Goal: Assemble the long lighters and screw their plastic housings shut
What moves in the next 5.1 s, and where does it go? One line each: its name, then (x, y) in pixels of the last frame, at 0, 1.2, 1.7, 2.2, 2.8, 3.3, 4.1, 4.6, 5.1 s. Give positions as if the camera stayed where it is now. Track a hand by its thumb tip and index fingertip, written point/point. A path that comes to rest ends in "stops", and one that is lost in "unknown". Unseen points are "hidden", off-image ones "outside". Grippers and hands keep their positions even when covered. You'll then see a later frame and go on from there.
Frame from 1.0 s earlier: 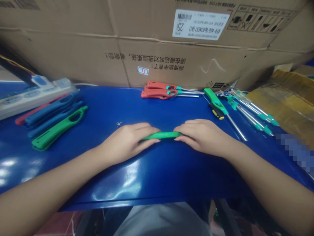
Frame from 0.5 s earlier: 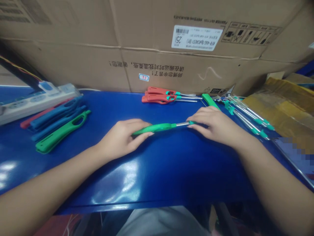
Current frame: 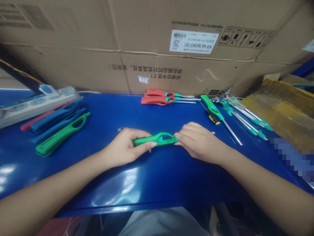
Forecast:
green long lighter: (166, 138) (168, 139) (174, 142) (168, 153) (175, 152) (168, 153) (167, 153) (181, 148) (182, 148)
black and yellow screwdriver: (210, 115) hidden (212, 103) (144, 132) (143, 121) (143, 129) (144, 131) (172, 115) (186, 114)
small silver screw: hidden hidden hidden hidden (116, 124) (116, 132) (116, 131) (143, 129) (158, 136)
left hand: (156, 144)/(153, 149) (152, 145)/(155, 133) (154, 152)/(158, 142) (163, 164)/(165, 150) (160, 163)/(165, 152) (161, 162)/(166, 149) (160, 161)/(166, 149) (162, 158)/(167, 146) (162, 142)/(161, 133)
right hand: (175, 142)/(174, 138) (194, 121)/(194, 119) (208, 106)/(207, 102) (151, 136)/(146, 127) (152, 124)/(149, 117) (152, 133)/(145, 125) (151, 135)/(145, 126) (187, 97)/(179, 106) (213, 84)/(191, 103)

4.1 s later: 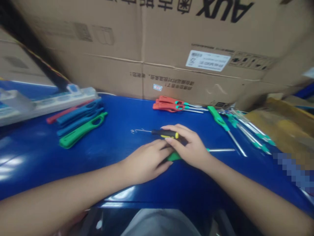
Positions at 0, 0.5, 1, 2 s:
green long lighter: (178, 156) (192, 152) stops
black and yellow screwdriver: (161, 133) (187, 121) (199, 121) (198, 124)
small silver screw: (136, 131) (161, 131) (172, 139) (172, 144)
left hand: (170, 163)/(176, 152) (173, 159)/(177, 149) (175, 145)/(173, 136) (173, 147)/(172, 148)
right hand: (166, 137)/(160, 129) (204, 107)/(193, 114) (227, 100)/(204, 113) (226, 99)/(203, 114)

